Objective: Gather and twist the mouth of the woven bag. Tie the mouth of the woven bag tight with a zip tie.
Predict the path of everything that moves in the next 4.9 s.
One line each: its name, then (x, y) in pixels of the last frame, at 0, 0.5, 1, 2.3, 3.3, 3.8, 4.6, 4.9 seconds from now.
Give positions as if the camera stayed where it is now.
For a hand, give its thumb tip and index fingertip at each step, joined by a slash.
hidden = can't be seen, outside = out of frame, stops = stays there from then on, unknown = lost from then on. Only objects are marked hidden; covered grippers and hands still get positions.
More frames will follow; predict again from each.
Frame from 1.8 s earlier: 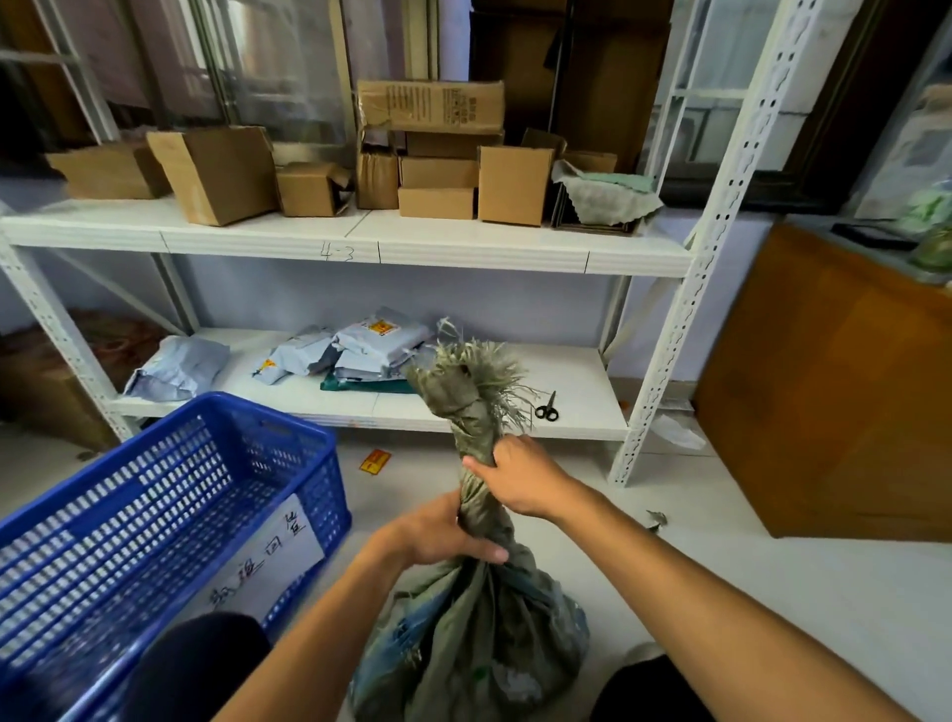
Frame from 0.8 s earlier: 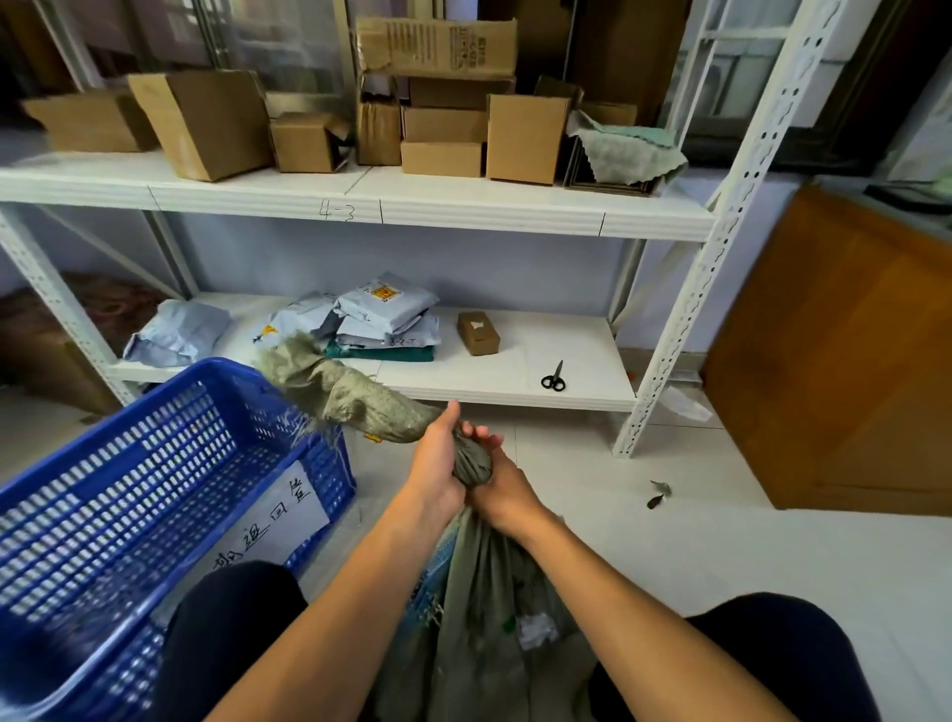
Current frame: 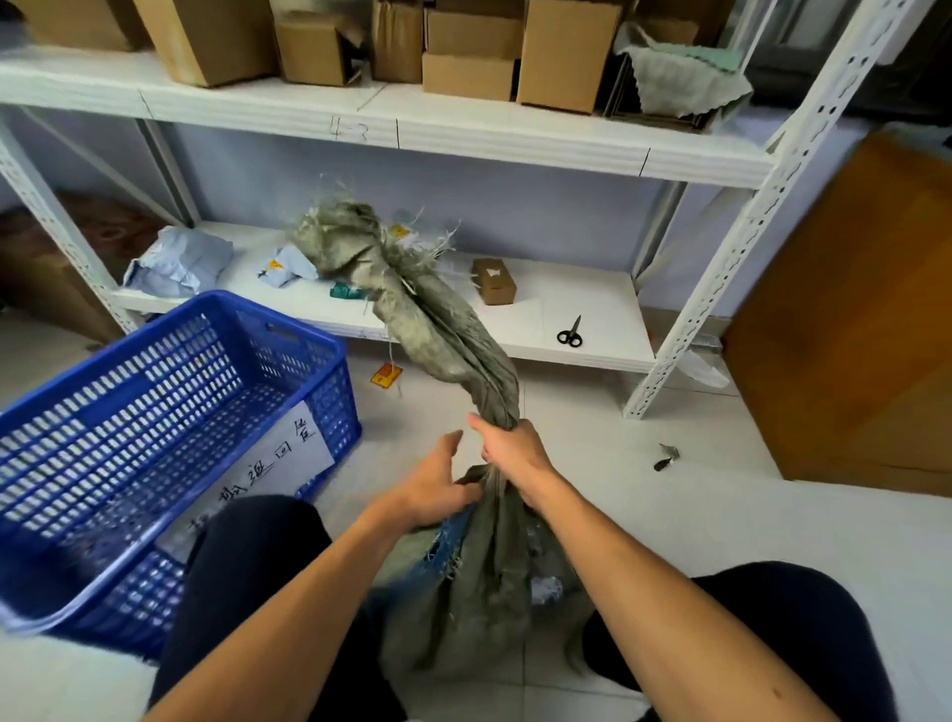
green woven bag: (483, 529) (489, 511) (476, 491) (497, 427) (501, 411) (500, 413) (488, 409) (475, 467)
white zip tie: hidden hidden hidden hidden (539, 314) (539, 318) (520, 354) (503, 382)
left hand: (481, 495)/(464, 436) (515, 447)/(501, 421) (488, 424)/(497, 436) (500, 382)/(507, 381) (500, 351)/(512, 360) (505, 352)/(517, 363) (505, 344)/(525, 382) (488, 371)/(507, 399)
right hand: (466, 415)/(479, 447) (462, 392)/(454, 421) (443, 407)/(465, 387) (468, 349)/(477, 380) (546, 334)/(548, 333) (551, 334)/(552, 336) (544, 378)/(545, 380) (530, 420)/(531, 428)

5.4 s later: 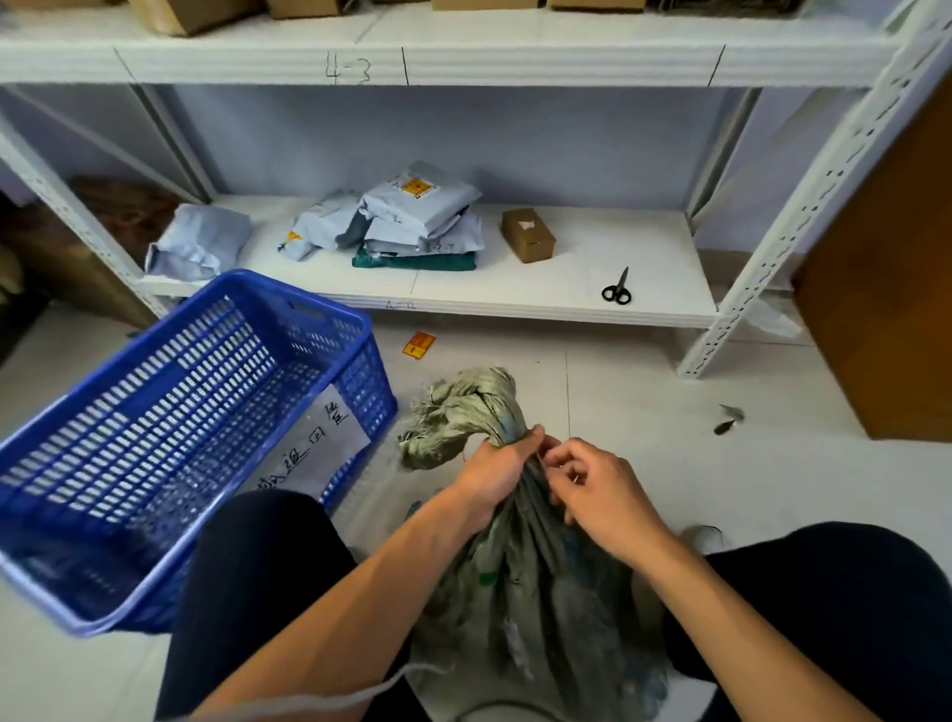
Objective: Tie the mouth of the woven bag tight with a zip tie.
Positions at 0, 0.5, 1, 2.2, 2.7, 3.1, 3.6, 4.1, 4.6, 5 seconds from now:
green woven bag: (524, 558) (540, 503) (542, 476) (530, 471) (529, 471) (528, 470) (526, 466) (528, 463) (532, 467) (528, 483)
white zip tie: (544, 466) (569, 407) (578, 407) (562, 399) (566, 397) (565, 398) (564, 407) (589, 354) (553, 439) (561, 422)
left hand: (545, 430)/(559, 455) (579, 410)/(584, 424) (577, 390)/(583, 411) (553, 378)/(562, 399) (555, 379)/(563, 401) (551, 375)/(560, 396) (549, 376)/(556, 395) (532, 360)/(535, 387) (563, 370)/(560, 417) (576, 379)/(568, 412)
right hand: (551, 469)/(543, 467) (567, 437)/(561, 436) (580, 413)/(590, 423) (575, 406)/(571, 408) (572, 403)/(577, 402) (586, 401)/(571, 402) (579, 409)/(572, 409) (617, 386)/(604, 384) (561, 437)/(570, 441) (548, 423)/(560, 424)

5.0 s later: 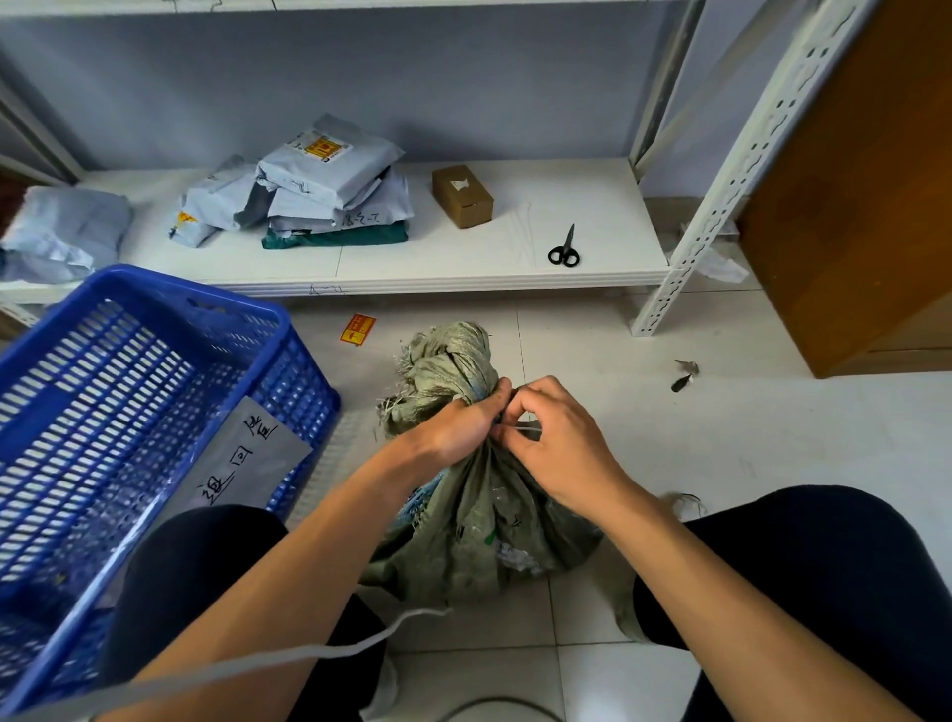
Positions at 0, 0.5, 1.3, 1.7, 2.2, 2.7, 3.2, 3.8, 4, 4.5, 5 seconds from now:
green woven bag: (479, 499) (477, 501) (496, 492) (495, 490) (502, 490) (499, 487) (490, 502) (470, 524) (465, 543) (492, 602) (488, 579)
white zip tie: (509, 426) (501, 427) (511, 413) (505, 419) (514, 419) (509, 421) (493, 440) (485, 449) (483, 460) (505, 488) (504, 487)
left hand: (522, 376)/(518, 406) (506, 365)/(532, 415) (505, 410)/(494, 428) (492, 417)/(492, 423) (491, 414)/(481, 443) (510, 378)/(501, 420) (501, 402)/(499, 418) (461, 431)/(466, 438) (458, 440)/(461, 444) (498, 486)/(488, 484) (497, 468)/(494, 473)
right hand: (494, 429)/(509, 428) (487, 428)/(497, 431) (507, 409)/(520, 420) (502, 411)/(518, 423) (509, 415)/(525, 424) (503, 424)/(517, 420) (501, 451)/(495, 434) (484, 448)/(485, 447) (478, 462)/(480, 459) (504, 489)/(502, 494) (518, 467)/(510, 477)

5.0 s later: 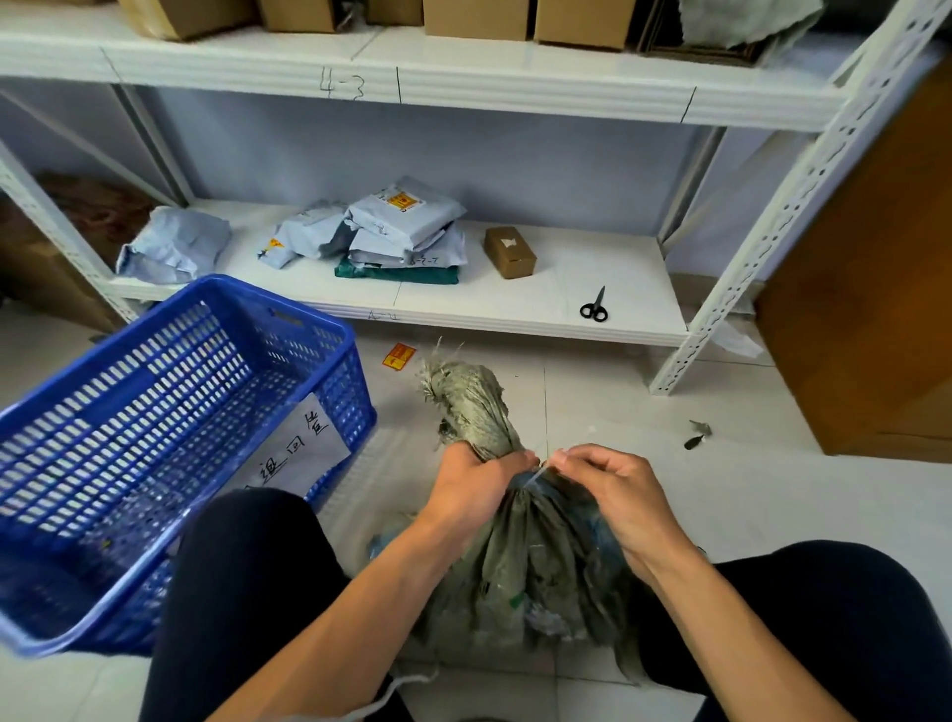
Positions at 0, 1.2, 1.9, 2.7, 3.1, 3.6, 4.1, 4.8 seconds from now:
green woven bag: (521, 543) (523, 510) (524, 525) (520, 521) (519, 524) (518, 524) (524, 534) (529, 539)
white zip tie: (541, 469) (542, 428) (541, 436) (538, 433) (539, 435) (539, 435) (551, 453) (553, 461)
left hand: (537, 454)/(533, 460) (521, 432)/(528, 432) (521, 440)/(527, 434) (519, 432)/(521, 429) (522, 431)/(522, 428) (519, 435)/(524, 423) (529, 442)/(535, 436) (538, 441)/(536, 461)
right hand: (554, 455)/(548, 461) (574, 424)/(565, 436) (572, 427)/(569, 443) (571, 422)/(564, 434) (576, 421)/(567, 432) (572, 423)/(566, 436) (562, 436)/(563, 450) (554, 453)/(547, 467)

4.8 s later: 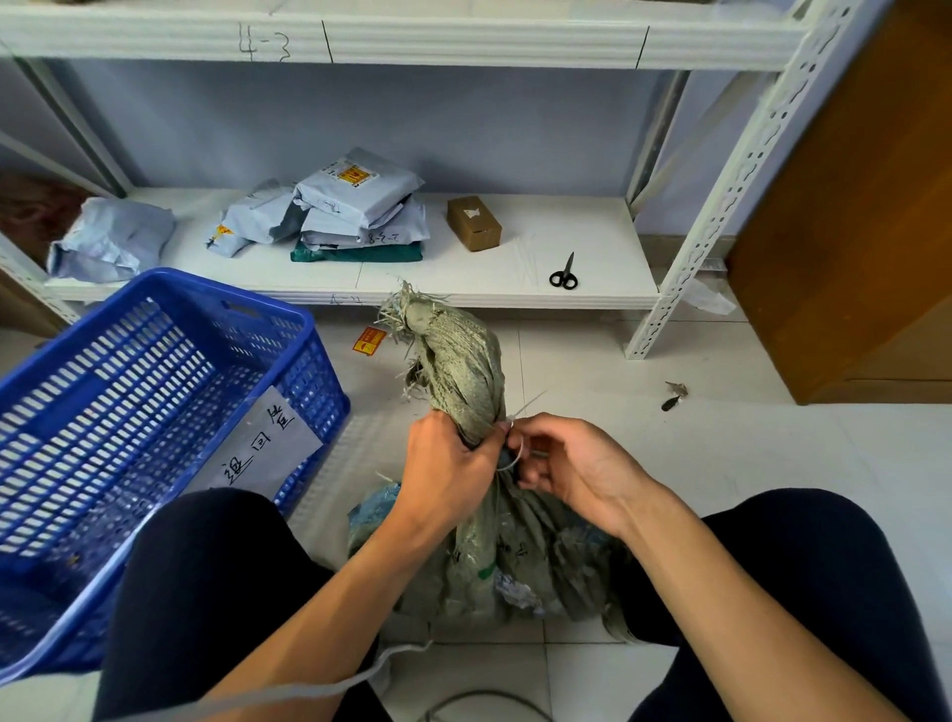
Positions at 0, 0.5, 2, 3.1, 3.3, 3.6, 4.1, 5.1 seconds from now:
green woven bag: (494, 521) (497, 523) (484, 532) (493, 539) (492, 543) (488, 549) (483, 530) (488, 515)
white zip tie: (515, 439) (497, 437) (486, 464) (497, 461) (498, 462) (504, 473) (505, 456) (507, 443)
left hand: (498, 419)/(498, 440) (493, 420)/(493, 422) (500, 459)/(484, 459) (490, 465)/(480, 467) (494, 469)/(482, 475) (514, 494)/(493, 490) (494, 470)/(470, 480) (500, 445)/(479, 458)
right hand: (516, 430)/(509, 445) (509, 414)/(510, 419) (499, 455)/(494, 455) (525, 432)/(520, 433) (508, 464)/(499, 463) (514, 469)/(506, 469) (510, 464)/(500, 466) (514, 442)/(512, 465)

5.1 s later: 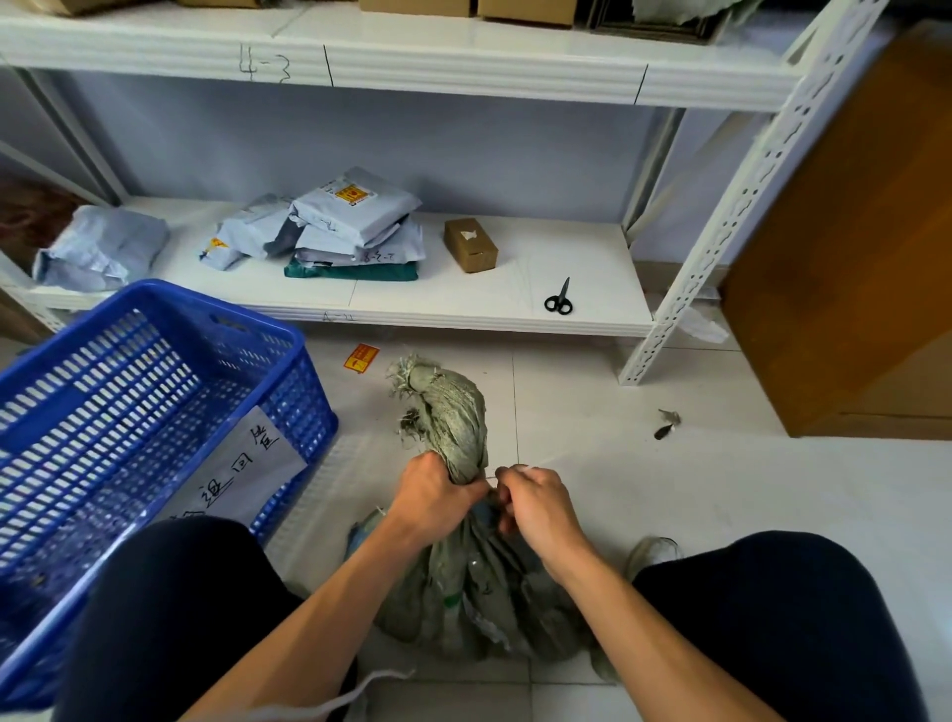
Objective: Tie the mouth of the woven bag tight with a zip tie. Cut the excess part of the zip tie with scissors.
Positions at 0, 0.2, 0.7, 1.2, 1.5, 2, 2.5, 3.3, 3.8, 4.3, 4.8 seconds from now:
green woven bag: (473, 554) (469, 556) (475, 562) (482, 565) (481, 561) (480, 560) (469, 555) (473, 528) (491, 465) (496, 427) (498, 428)
white zip tie: (495, 478) (494, 478) (507, 473) (507, 483) (511, 476) (508, 479) (494, 473) (486, 429) (493, 350) (494, 331) (497, 335)
left hand: (488, 480)/(466, 492) (484, 481)/(463, 495) (482, 498)/(474, 497) (500, 497)/(502, 496) (497, 486)/(488, 483) (505, 489)/(499, 489) (462, 447)/(430, 449) (481, 429)/(474, 447) (493, 354)/(489, 378) (495, 334)/(491, 357) (499, 337)/(494, 358)
right hand: (503, 476)/(500, 502) (503, 477)/(504, 502) (516, 463)/(507, 490) (520, 463)/(519, 498) (516, 465)/(512, 492) (514, 467)/(506, 491) (502, 461)/(500, 485) (491, 422)/(490, 434) (526, 358)/(530, 370) (545, 326)/(559, 307) (564, 309)/(561, 325)

